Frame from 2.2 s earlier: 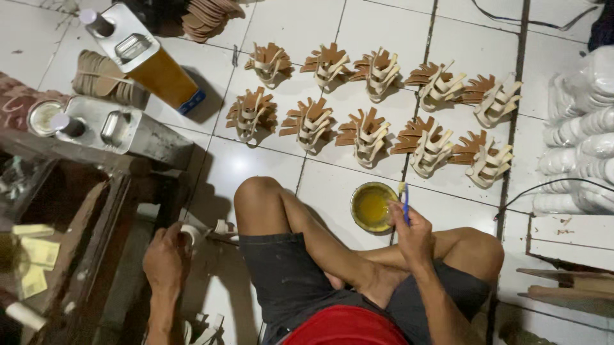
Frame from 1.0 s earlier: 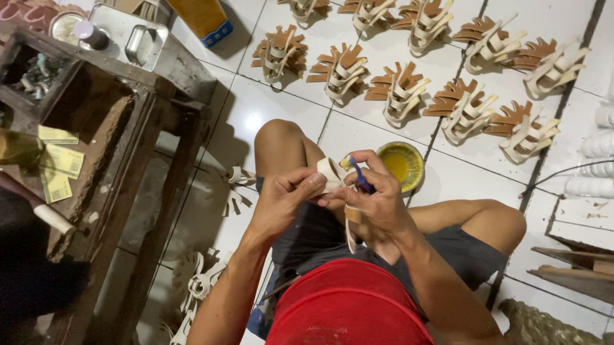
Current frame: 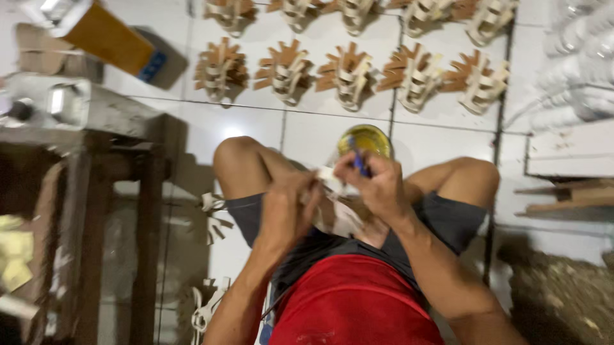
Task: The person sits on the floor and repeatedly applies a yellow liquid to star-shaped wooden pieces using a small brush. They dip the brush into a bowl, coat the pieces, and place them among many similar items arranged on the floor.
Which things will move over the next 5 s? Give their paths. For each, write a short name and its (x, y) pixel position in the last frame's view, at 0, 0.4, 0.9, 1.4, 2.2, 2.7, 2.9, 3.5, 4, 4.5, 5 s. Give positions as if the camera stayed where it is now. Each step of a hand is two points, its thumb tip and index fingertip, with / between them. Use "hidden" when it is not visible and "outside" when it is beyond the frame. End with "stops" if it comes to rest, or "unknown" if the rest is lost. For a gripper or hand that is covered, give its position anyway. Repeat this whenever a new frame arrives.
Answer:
blue toothbrush: (358, 159) (363, 151) (545, 128) (386, 156) (408, 127) (425, 148) (414, 155) (390, 164) (387, 161) (381, 175) (367, 153)
tan star-shaped piece with cream straps: (333, 195) (291, 182) (295, 174) (326, 202) (336, 204) (334, 175) (325, 186) (344, 207) (341, 216) (331, 204) (346, 200)
left hand: (313, 188)/(310, 168) (276, 178)/(269, 159) (284, 149)/(291, 142) (331, 163)/(340, 152) (339, 186)/(341, 168) (320, 178)/(318, 167) (321, 180)/(319, 166) (336, 203)/(352, 186) (336, 216)/(349, 195) (333, 210)/(342, 186) (345, 209)/(349, 178)
right hand: (338, 168)/(339, 158) (366, 152)/(371, 156) (545, 147)/(545, 138) (397, 173)/(396, 153) (417, 149)/(419, 132) (435, 170)/(431, 156) (425, 172)/(421, 158) (406, 176)/(400, 160) (401, 176)/(397, 165) (396, 182)/(389, 167) (372, 162)/(371, 153)

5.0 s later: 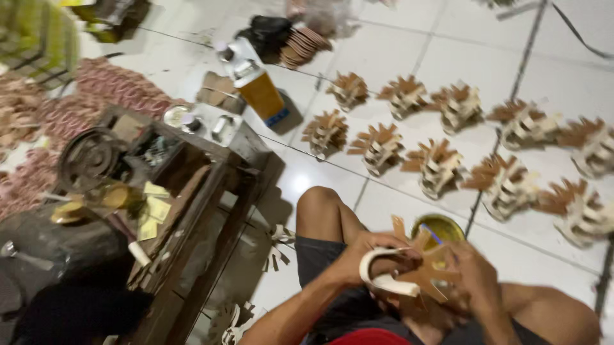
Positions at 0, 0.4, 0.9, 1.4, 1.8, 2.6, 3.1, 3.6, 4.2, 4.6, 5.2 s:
blue toothbrush: (435, 237) (447, 238) (446, 240) (528, 284) (496, 251) (459, 251) (489, 252) (460, 267) (499, 256) (464, 269) (462, 236)
tan star-shaped piece with cream straps: (405, 271) (391, 253) (358, 258) (412, 274) (396, 271) (401, 272) (415, 262) (395, 270) (385, 258) (389, 265) (376, 258)
left hand: (402, 279)/(414, 251) (395, 256)/(401, 243) (362, 256)/(368, 247) (409, 285)/(429, 265) (393, 280)/(408, 262) (399, 272)/(412, 260) (378, 245)/(397, 235) (411, 275)/(414, 254) (398, 263)/(400, 254) (396, 264)/(413, 247) (380, 250)/(388, 241)
right hand: (437, 247)/(439, 238) (452, 243)/(454, 236) (451, 250)/(451, 245) (541, 302)/(534, 297) (493, 265)/(492, 251) (480, 276)/(479, 260) (460, 264)/(458, 260) (473, 279)/(464, 260) (504, 272)/(500, 257) (473, 278)/(470, 261) (471, 244)/(473, 237)

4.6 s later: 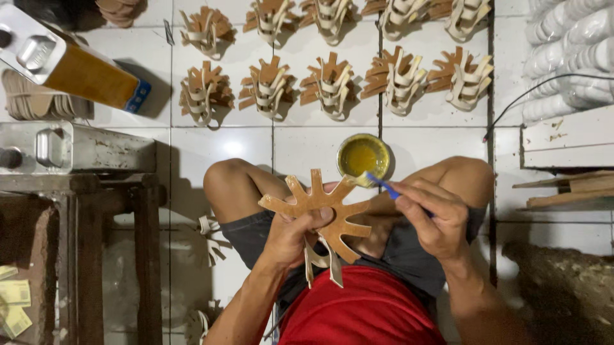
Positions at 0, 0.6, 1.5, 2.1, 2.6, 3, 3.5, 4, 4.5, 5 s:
blue toothbrush: (387, 188) (379, 152) (323, 146) (376, 174) (373, 155) (376, 188) (397, 149) (377, 176) (389, 145) (356, 187)
tan star-shaped piece with cream straps: (321, 216) (308, 213) (261, 218) (299, 198) (300, 203) (294, 196) (291, 196) (297, 181) (292, 186) (273, 186)
small round bowl of yellow glue: (364, 159) (364, 159) (314, 149) stops
left hand: (326, 213)/(337, 187) (307, 206)/(314, 191) (270, 215)/(271, 207) (309, 200)/(314, 190) (306, 202)/(315, 197) (298, 192)/(310, 189) (293, 199)/(306, 188) (301, 178)/(323, 184) (306, 190)/(326, 191) (311, 196)/(303, 193)
right hand: (396, 193)/(389, 179) (388, 157)/(389, 148) (323, 146)/(326, 147) (390, 187)/(384, 171) (389, 171)/(383, 158) (393, 200)/(384, 183) (415, 170)/(408, 155) (388, 192)/(383, 176) (401, 165)/(397, 150) (371, 198)/(362, 184)

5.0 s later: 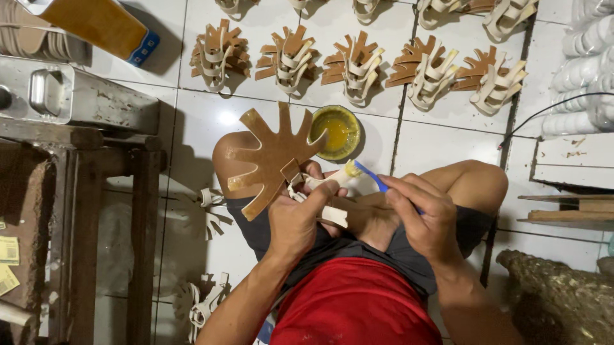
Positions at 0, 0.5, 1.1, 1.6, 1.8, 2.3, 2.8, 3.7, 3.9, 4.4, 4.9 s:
blue toothbrush: (376, 180) (380, 170) (390, 194) (362, 97) outside outside (373, 169) (367, 176) (303, 191) (340, 178) (332, 134)
tan star-shaped piece with cream straps: (286, 167) (283, 162) (310, 149) (347, 72) outside outside stops
tan star-shaped piece with cream straps: (213, 210) (213, 210) (213, 210) (213, 210) (213, 210) (213, 210) (210, 208) (202, 205) (257, 197) (296, 190) (288, 204)
left hand: (329, 184)/(321, 179) (330, 181)/(320, 173) (319, 148)/(329, 147) (301, 138)/(301, 122) (312, 132)/(316, 134) (318, 129)/(318, 135) (217, 172)/(218, 154) (187, 192)/(176, 186) (258, 201)/(242, 192) (296, 205)/(289, 191) (276, 192)/(276, 179)
right hand: (390, 193)/(383, 178) (399, 185)/(394, 171) (378, 188)/(379, 169) (340, 93)/(351, 96) outside outside (357, 158)/(355, 149) (350, 178)/(343, 170) (286, 210)/(287, 183) (323, 191)/(318, 175) (334, 134)/(335, 134)

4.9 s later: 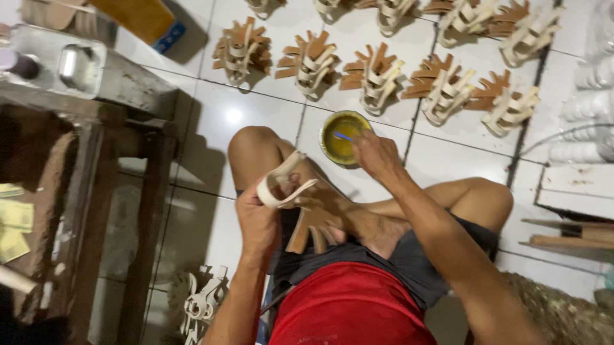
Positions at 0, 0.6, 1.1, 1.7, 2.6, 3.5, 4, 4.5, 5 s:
blue toothbrush: (345, 138) (448, 169) (390, 184) (420, 166) (399, 194) (434, 169) (402, 202) (351, 143) (432, 180)
tan star-shaped piece with cream straps: (297, 201) (338, 202) (340, 215) (348, 229) (355, 223) (351, 219) (354, 224) (325, 212) (350, 210)
left hand: (287, 188)/(287, 175) (347, 174)/(352, 162) (352, 180)/(359, 168) (354, 218)/(356, 210) (344, 221)/(364, 201) (348, 232)/(363, 208) (349, 230)/(365, 207) (327, 218)/(331, 204) (351, 231)/(364, 199)
right hand: (347, 137)/(348, 138) (462, 191)/(455, 174) (404, 192)/(401, 175) (416, 186)/(411, 167) (410, 204)/(404, 186) (444, 184)/(443, 169) (417, 209)/(412, 194) (353, 146)/(356, 148) (449, 196)/(438, 182)

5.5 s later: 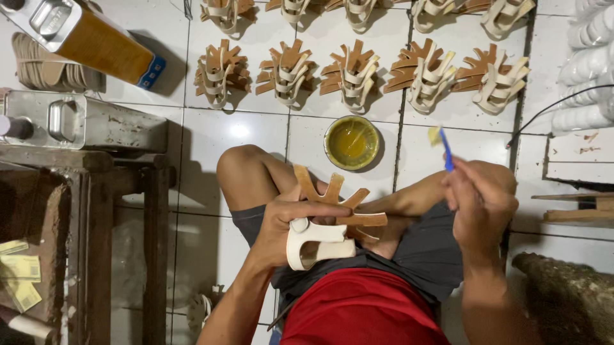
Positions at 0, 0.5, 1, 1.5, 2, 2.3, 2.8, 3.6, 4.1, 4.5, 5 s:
blue toothbrush: (446, 151) (399, 202) (418, 179) (401, 193) (402, 197) (421, 157) (394, 178) (345, 145) (441, 159) (399, 170) (407, 189)
tan star-shaped piece with cream straps: (332, 220) (338, 225) (346, 211) (345, 218) (335, 223) (323, 212) (324, 215) (312, 210) (315, 194) (319, 197) (316, 191)
left hand: (337, 249)/(343, 211) (345, 248)/(351, 211) (342, 240)/(340, 195) (353, 227)/(358, 219) (344, 228)/(352, 198) (333, 226)/(334, 197) (335, 221)/(343, 187) (316, 210)/(325, 185) (323, 192)/(326, 170) (328, 196)/(330, 161) (317, 188)/(328, 162)
right hand: (458, 172)/(447, 163) (419, 204)/(412, 195) (394, 200)/(390, 199) (394, 209)/(392, 194) (415, 205)/(406, 196) (438, 173)/(432, 160) (411, 190)/(403, 178) (355, 150)/(351, 144) (468, 177)/(452, 157) (410, 186)/(406, 169) (422, 201)/(412, 190)

